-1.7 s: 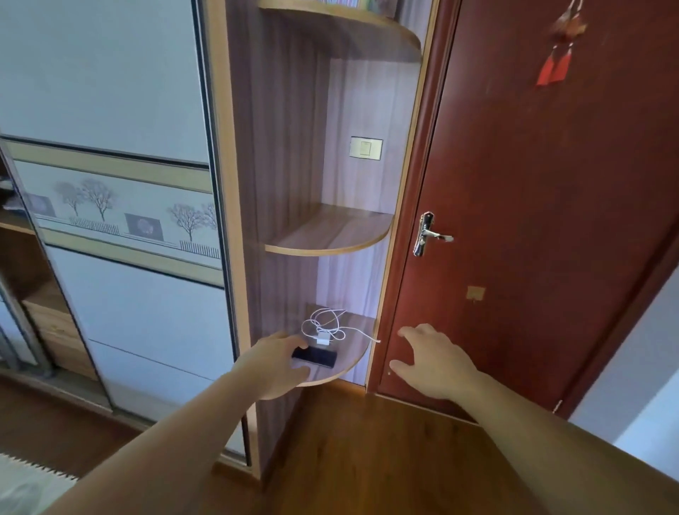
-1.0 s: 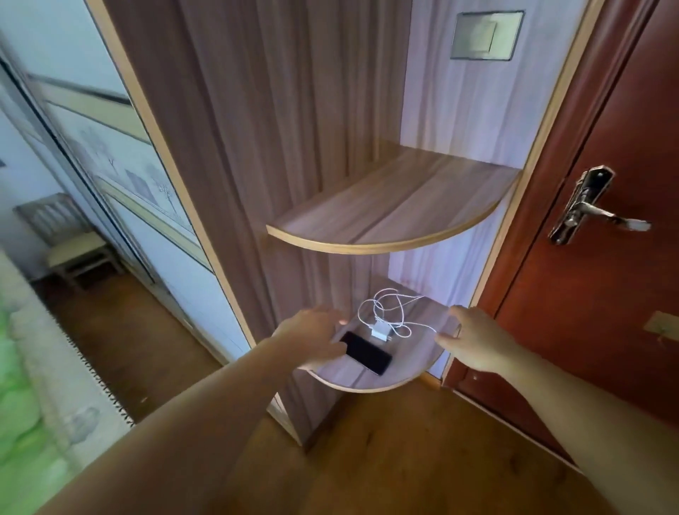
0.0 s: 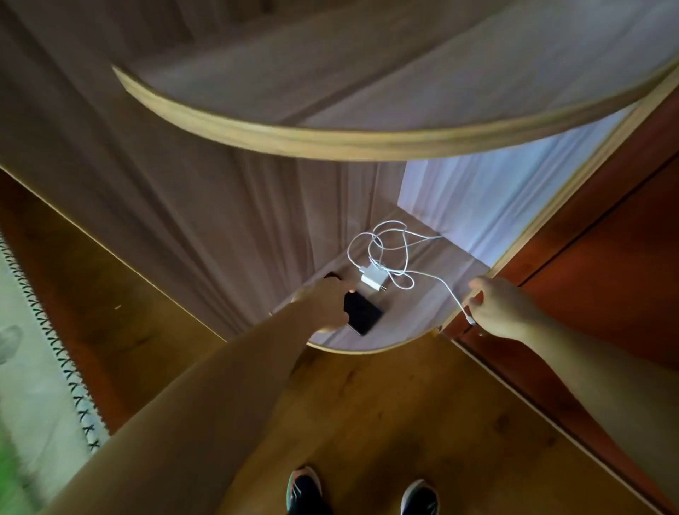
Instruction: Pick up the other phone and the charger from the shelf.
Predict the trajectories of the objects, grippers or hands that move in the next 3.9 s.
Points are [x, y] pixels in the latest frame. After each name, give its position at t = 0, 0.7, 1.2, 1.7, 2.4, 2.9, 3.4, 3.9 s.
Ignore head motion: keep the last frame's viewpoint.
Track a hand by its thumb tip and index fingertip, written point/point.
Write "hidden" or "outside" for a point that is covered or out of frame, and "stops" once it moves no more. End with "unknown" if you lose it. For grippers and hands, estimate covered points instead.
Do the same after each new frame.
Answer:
black smartphone: [353, 306] [347, 303] [345, 302] [322, 309] [300, 297] [240, 302] outside hidden
white charger with cable: [375, 276] [375, 276] [374, 272] [373, 270] [392, 249] [396, 241] [328, 305] outside
left hand: [341, 313]/[353, 287] [340, 312]/[363, 286] [346, 324]/[354, 279] [331, 313]/[325, 291] [315, 303]/[323, 278] [260, 315]/[264, 266] outside unknown
right hand: [470, 301]/[469, 290] [456, 315]/[454, 282] [402, 279]/[408, 286] [357, 283]/[373, 257] [370, 263]/[384, 236] [367, 269]/[406, 249] [316, 426]/[375, 441] unknown

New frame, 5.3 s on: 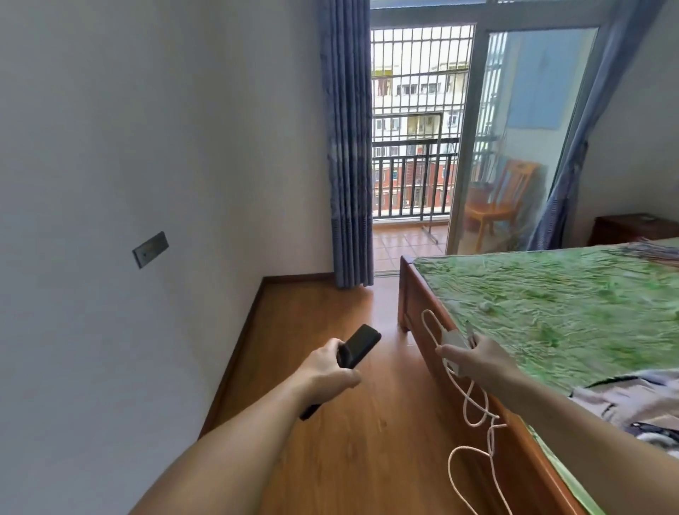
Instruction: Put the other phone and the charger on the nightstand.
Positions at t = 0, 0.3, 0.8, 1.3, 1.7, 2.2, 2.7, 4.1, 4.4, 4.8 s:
black smartphone: [346, 363] [322, 326] [301, 256] [305, 221] [317, 199] [340, 183] [381, 173] [499, 166] [527, 161] [565, 168]
white charger with cable: [454, 343] [412, 306] [362, 241] [349, 213] [353, 192] [369, 180] [404, 173] [518, 169] [550, 161] [588, 167]
left hand: [361, 378]/[351, 350] [333, 334]/[327, 314] [307, 259]/[305, 249] [310, 223]/[309, 219] [320, 200]/[320, 197] [340, 185]/[342, 184] [381, 175]/[383, 173] [497, 166]/[502, 167] [525, 162]/[530, 163] [563, 168]/[569, 169]
right hand: [433, 348]/[449, 350] [395, 307]/[411, 310] [348, 242]/[362, 244] [342, 215]/[348, 218] [347, 194]/[352, 197] [362, 181]/[369, 183] [399, 173]/[401, 176] [515, 168]/[515, 171] [546, 161]/[547, 165] [584, 166]/[586, 170]

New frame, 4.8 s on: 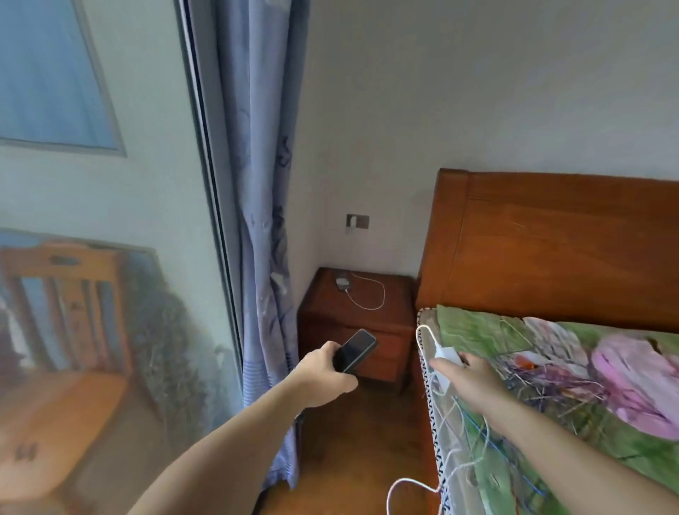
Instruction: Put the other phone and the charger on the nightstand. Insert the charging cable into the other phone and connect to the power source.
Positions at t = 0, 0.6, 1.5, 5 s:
black smartphone: [342, 363] [364, 229] [359, 208] [343, 289]
white charger with cable: [447, 359] [415, 231] [393, 208] [357, 287]
left hand: [352, 382]/[348, 355] [363, 254]/[359, 248] [363, 228]/[362, 223] [346, 300]/[345, 288]
right hand: [430, 356]/[435, 363] [405, 233]/[407, 240] [389, 213]/[395, 214] unknown

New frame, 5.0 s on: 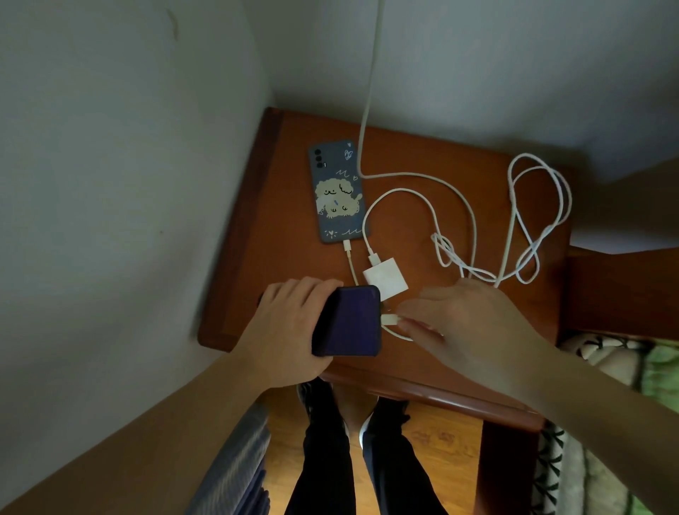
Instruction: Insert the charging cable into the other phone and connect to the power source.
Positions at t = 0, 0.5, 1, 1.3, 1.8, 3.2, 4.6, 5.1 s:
black smartphone: [324, 321] [313, 325] [324, 310] [326, 303] [328, 301] [322, 298] stops
white charger with cable: [385, 278] [381, 279] [378, 275] [380, 268] [446, 210] outside outside outside
left hand: [337, 352]/[339, 286] [309, 353]/[335, 300] [308, 326]/[351, 282] [311, 313]/[354, 273] [332, 313]/[361, 274] outside outside outside

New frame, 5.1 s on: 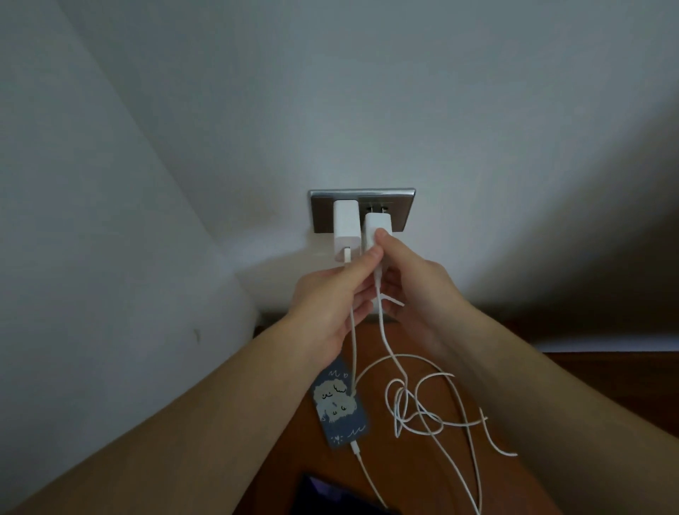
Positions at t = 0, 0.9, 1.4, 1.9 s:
left hand: [381, 251]/[382, 260] [385, 246]/[385, 259] [377, 236]/[381, 263] [385, 238]/[382, 260]
right hand: [374, 234]/[358, 260] [374, 228]/[362, 256] [369, 223]/[359, 247] [374, 223]/[366, 251]

